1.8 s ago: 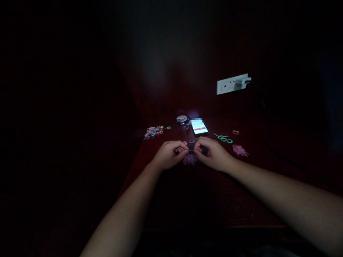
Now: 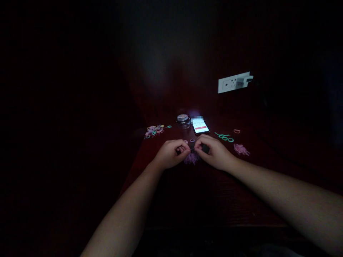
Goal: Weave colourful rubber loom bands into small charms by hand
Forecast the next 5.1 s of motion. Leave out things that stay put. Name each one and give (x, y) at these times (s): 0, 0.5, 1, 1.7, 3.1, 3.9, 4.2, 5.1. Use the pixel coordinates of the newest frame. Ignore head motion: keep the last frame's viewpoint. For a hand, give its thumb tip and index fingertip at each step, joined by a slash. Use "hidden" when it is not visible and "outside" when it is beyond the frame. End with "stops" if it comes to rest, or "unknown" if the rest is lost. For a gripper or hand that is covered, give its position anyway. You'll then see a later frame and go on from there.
left hand: (189, 152)/(189, 152) (189, 151)/(189, 152) (189, 152)/(189, 152) (189, 152)/(189, 152) (187, 151)/(188, 152) (184, 149)/(184, 151) (174, 145)/(173, 143) (161, 140)/(156, 137)

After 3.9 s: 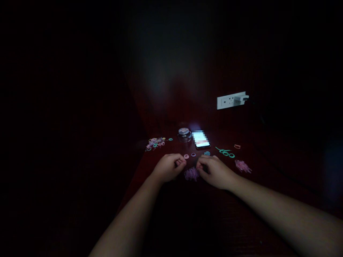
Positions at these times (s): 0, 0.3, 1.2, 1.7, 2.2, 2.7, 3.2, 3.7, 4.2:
purple rubber loom band: hidden hidden hidden (163, 153) (190, 159) (193, 161) stops
left hand: (185, 163)/(185, 165) (175, 158)/(174, 156) (162, 153)/(157, 149) (161, 153)/(160, 153) (186, 160)/(185, 156) (190, 164)/(189, 160) (189, 163)/(189, 159) (190, 164)/(191, 160) (189, 164)/(190, 163)
right hand: (201, 169)/(200, 172) (200, 166)/(197, 169) (200, 166)/(195, 165) (200, 164)/(196, 163) (196, 165)/(195, 163) (198, 162)/(197, 161) (198, 163)/(198, 166) stops

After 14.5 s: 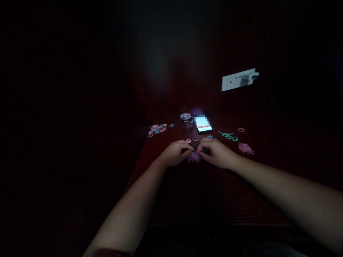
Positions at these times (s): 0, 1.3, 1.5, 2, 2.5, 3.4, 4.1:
left hand: (192, 152)/(196, 151) (192, 152)/(196, 152) (192, 152)/(196, 152) (179, 142)/(182, 142) (171, 137)/(166, 134) (191, 145)/(193, 142) (193, 147)/(195, 141)
right hand: (200, 152)/(198, 154) (200, 152)/(198, 154) (199, 153)/(197, 155) (202, 149)/(198, 150) (201, 149)/(198, 150) (200, 145)/(198, 142) (201, 144)/(200, 146)

